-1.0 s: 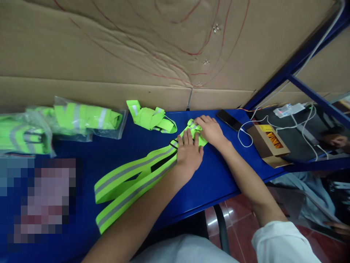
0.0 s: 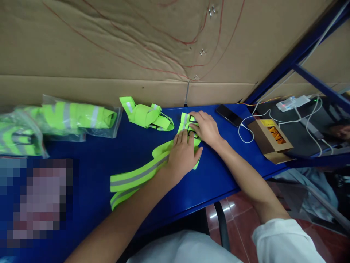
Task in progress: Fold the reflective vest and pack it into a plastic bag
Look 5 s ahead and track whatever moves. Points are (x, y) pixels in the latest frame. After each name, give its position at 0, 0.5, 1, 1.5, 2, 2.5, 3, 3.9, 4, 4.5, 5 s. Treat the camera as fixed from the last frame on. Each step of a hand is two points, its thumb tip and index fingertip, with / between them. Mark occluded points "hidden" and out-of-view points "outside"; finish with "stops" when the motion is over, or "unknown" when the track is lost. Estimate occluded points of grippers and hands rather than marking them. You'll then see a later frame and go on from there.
neon green reflective strap vest: (170, 150) (168, 151) (183, 142) (186, 144) (192, 140) (191, 135) (191, 141) (189, 139) (190, 140) (191, 141) (183, 138)
left hand: (200, 146)/(191, 132) (198, 145)/(191, 138) (193, 163)/(191, 149) (187, 161)/(184, 144) (191, 164)/(193, 147) (193, 150)/(196, 143) (190, 152)/(192, 147) (195, 167)/(196, 153) (190, 149)/(193, 145) (197, 160)/(196, 142) (202, 163)/(193, 143)
right hand: (191, 124)/(189, 115) (189, 125)/(184, 118) (185, 140)/(185, 129) (186, 141)/(190, 130) (191, 135)/(195, 128) (191, 132)/(192, 125) (190, 133)/(190, 126) (189, 134)/(189, 123) (189, 134)/(189, 124) (187, 131)/(191, 125) (184, 129)/(183, 121)

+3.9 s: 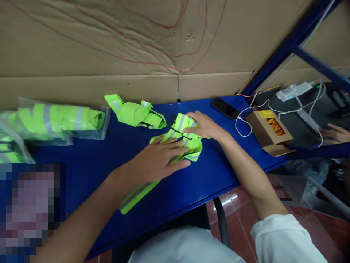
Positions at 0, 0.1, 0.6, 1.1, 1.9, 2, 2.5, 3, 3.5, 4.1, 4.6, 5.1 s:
neon green reflective strap vest: (182, 137) (183, 137) (184, 138) (175, 136) (172, 150) (177, 152) (177, 157) (175, 157) (172, 153) (169, 158) (170, 165) (177, 160)
left hand: (189, 166)/(190, 151) (180, 147)/(186, 143) (190, 158)/(189, 139) (196, 161)/(187, 141) (189, 170)/(186, 163) (178, 160)/(180, 154) (172, 154)/(176, 143) (169, 149)/(172, 128) (165, 144)/(172, 140) (171, 145)/(171, 132) (171, 165)/(170, 153) (170, 162)/(175, 150)
right hand: (183, 131)/(182, 119) (183, 131)/(183, 120) (180, 128)/(185, 121) (176, 126)/(175, 118) (176, 148)/(169, 140) (176, 148)/(169, 138) (177, 145)/(171, 129) (175, 150)/(173, 135) (178, 140)/(178, 133) (179, 151)/(172, 149) (181, 159)/(172, 159) (183, 159)/(175, 148)

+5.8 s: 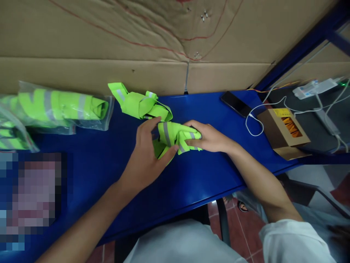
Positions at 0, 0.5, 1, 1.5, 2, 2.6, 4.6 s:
neon green reflective strap vest: (176, 137) (179, 137) (173, 140) (174, 151) (166, 153) (167, 157) (176, 137)
left hand: (175, 147)/(163, 119) (170, 155)/(164, 145) (171, 184)/(179, 156) (170, 159)/(167, 158) (161, 153)/(160, 143) (165, 153)/(160, 131) (20, 184)/outside
right hand: (186, 143)/(182, 131) (184, 132)/(185, 132) (183, 137)/(181, 127) (181, 150)/(173, 140) (169, 162)/(165, 144) (172, 154)/(173, 146) (178, 137)/(176, 130)

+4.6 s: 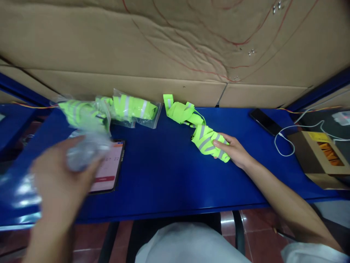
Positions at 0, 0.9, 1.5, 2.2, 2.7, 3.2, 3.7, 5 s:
neon green reflective strap vest: (209, 142) (216, 145) (215, 148) (209, 163) (202, 166) (197, 156) (176, 158) (177, 158)
clear plastic zip bag: (82, 155) (172, 156) (175, 153) (175, 160) (179, 163) (172, 156) (176, 157) (177, 157)
left hand: (109, 156)/(91, 138) (195, 172)/(197, 141) (197, 165)/(197, 137) (202, 177)/(211, 157) (202, 177)/(215, 165) (195, 163)/(204, 148) (198, 166)/(210, 157) (206, 179)/(207, 150)
right hand: (213, 143)/(209, 137) (219, 143)/(214, 140) (218, 145)/(212, 141) (207, 162)/(210, 154) (202, 171)/(204, 149) (209, 160)/(211, 144) (200, 164)/(199, 162) (206, 169)/(204, 169)

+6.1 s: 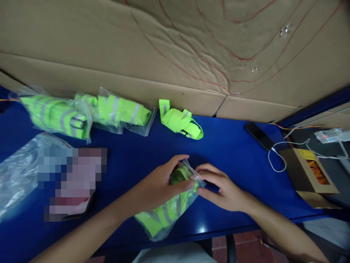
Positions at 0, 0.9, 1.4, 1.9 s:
left hand: (193, 181)/(188, 158) (193, 181)/(189, 159) (195, 182)/(192, 161) (197, 182)/(193, 164)
right hand: (198, 193)/(191, 183) (197, 195)/(190, 190) (192, 205)/(186, 193) (199, 197)/(185, 194)

